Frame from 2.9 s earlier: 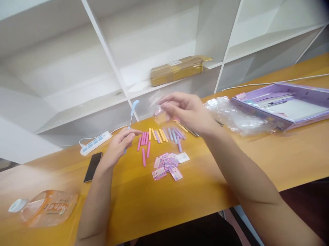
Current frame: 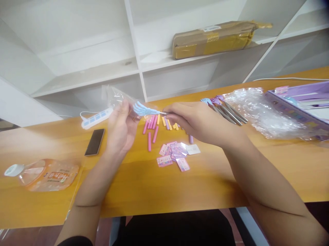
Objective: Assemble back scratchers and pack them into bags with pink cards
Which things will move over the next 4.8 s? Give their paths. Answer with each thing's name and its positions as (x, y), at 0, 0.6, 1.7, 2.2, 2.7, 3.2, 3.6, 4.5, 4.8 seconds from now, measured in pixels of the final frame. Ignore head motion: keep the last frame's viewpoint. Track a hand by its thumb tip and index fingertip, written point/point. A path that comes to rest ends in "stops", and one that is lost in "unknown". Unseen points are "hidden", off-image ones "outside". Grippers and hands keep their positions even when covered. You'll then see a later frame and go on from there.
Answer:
blue back scratcher with handle: (167, 114) (167, 114) (149, 107) (133, 109) (132, 107) (135, 104) (130, 104) (126, 103) (136, 105)
clear plastic bag: (117, 99) (111, 96) (69, 83) (99, 105) (110, 101) (117, 90) (124, 97) (128, 103) (132, 101)
left hand: (128, 97)/(132, 109) (130, 99)/(133, 108) (132, 101)/(128, 104) (151, 111)/(146, 113) (146, 109)/(142, 113) (153, 114)/(152, 118) (161, 119)/(160, 124) (152, 110)/(153, 117) (162, 119)/(163, 125)
right hand: (166, 117)/(164, 122) (168, 116)/(164, 122) (178, 117)/(189, 127) (164, 115)/(168, 122) (172, 117)/(177, 126) (166, 132)/(169, 118) (160, 129)/(157, 112) (173, 122)/(166, 120) (169, 122)/(167, 126)

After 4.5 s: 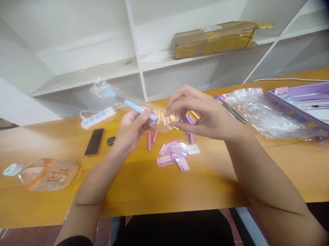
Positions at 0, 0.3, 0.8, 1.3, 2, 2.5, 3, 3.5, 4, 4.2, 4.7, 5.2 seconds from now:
blue back scratcher with handle: (126, 103) (136, 105) (136, 105) (148, 145) (157, 151) (160, 150) (160, 154) (153, 171) (165, 197) stops
clear plastic bag: (129, 103) (132, 101) (130, 101) (143, 139) (153, 145) (157, 145) (158, 146) (152, 168) (164, 191) stops
pink card with white back: (193, 150) (193, 150) (193, 150) (193, 150) (193, 150) (193, 150) (193, 150) (192, 149) (192, 148) (187, 146) (178, 148) (168, 151)
left hand: (152, 110)/(153, 117) (162, 119)/(163, 125) (170, 129)/(164, 129) (164, 160)/(161, 168) (165, 175)/(164, 182) (166, 176)/(170, 173) (162, 172)/(164, 171) (144, 143)/(149, 148) (158, 154)/(160, 158) (158, 152)/(158, 150) (155, 151)/(151, 154) (158, 156)/(156, 155)
right hand: (173, 122)/(166, 119) (169, 122)/(167, 125) (166, 121)/(162, 118) (159, 160)/(167, 158) (166, 175)/(175, 176) (167, 176)/(173, 179) (166, 181)/(169, 186) (175, 162)/(180, 162) (191, 152)/(189, 149) (189, 144)/(191, 147) (170, 169)/(166, 169) (172, 154)/(165, 151)

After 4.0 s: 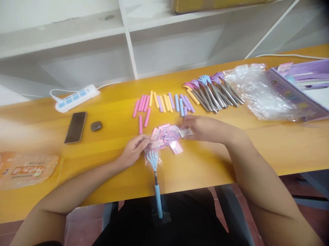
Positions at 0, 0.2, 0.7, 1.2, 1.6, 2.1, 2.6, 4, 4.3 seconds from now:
pink card with white back: (186, 132) (181, 129) (172, 133) (160, 137) (159, 134) (159, 134) (159, 131) (155, 140) (155, 140)
left hand: (148, 140)/(151, 144) (149, 139)/(149, 136) (146, 137)/(141, 140) (149, 142)/(147, 142) (151, 144)/(157, 140) (149, 146)/(156, 134) (143, 140)/(152, 130) stops
right hand: (184, 136)/(182, 133) (183, 128)/(184, 131) (162, 156)/(158, 157) (164, 139)/(157, 137) (164, 132)/(160, 131) (168, 134)/(163, 133) (163, 133)/(163, 124) (163, 140)/(155, 137) (163, 139)/(156, 133)

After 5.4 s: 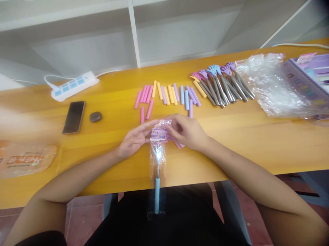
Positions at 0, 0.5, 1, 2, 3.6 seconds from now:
left hand: (146, 139)/(159, 122) (157, 145)/(162, 129) (157, 144)/(161, 137) (158, 142)/(159, 138) (149, 136)/(158, 139)
right hand: (168, 126)/(166, 121) (167, 133)/(165, 133) (164, 142)/(159, 140) (166, 144)/(164, 145) unknown

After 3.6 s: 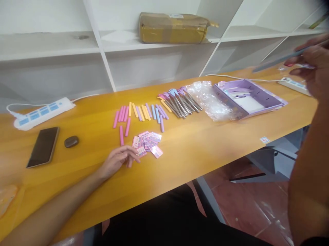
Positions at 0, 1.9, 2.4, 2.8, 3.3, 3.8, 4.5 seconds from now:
metal scratcher shaft with blue claw: hidden hidden hidden hidden (186, 103) (181, 85) (152, 103)
left hand: (128, 153)/(137, 154) (134, 157)/(140, 160) (136, 159)/(140, 162) (136, 162)/(141, 163) (137, 164)/(141, 167) stops

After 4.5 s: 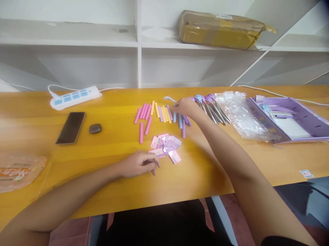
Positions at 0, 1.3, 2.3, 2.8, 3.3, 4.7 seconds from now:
metal scratcher shaft with blue claw: (178, 104) (188, 131) (187, 131) (191, 128) (186, 132) (179, 141)
blue handle grip: (175, 116) (158, 148) (158, 151) (158, 148) (158, 150) (160, 153)
left hand: (157, 166)/(158, 169) (157, 155)/(150, 164) (154, 155)/(145, 166) (156, 152)/(147, 168) (156, 153)/(146, 168) (159, 157)/(150, 168)
right hand: (173, 107)/(178, 110) (193, 119)/(182, 132) (193, 117)/(185, 129) (200, 118)/(187, 129) (189, 124)/(178, 136) (174, 140)/(158, 145)

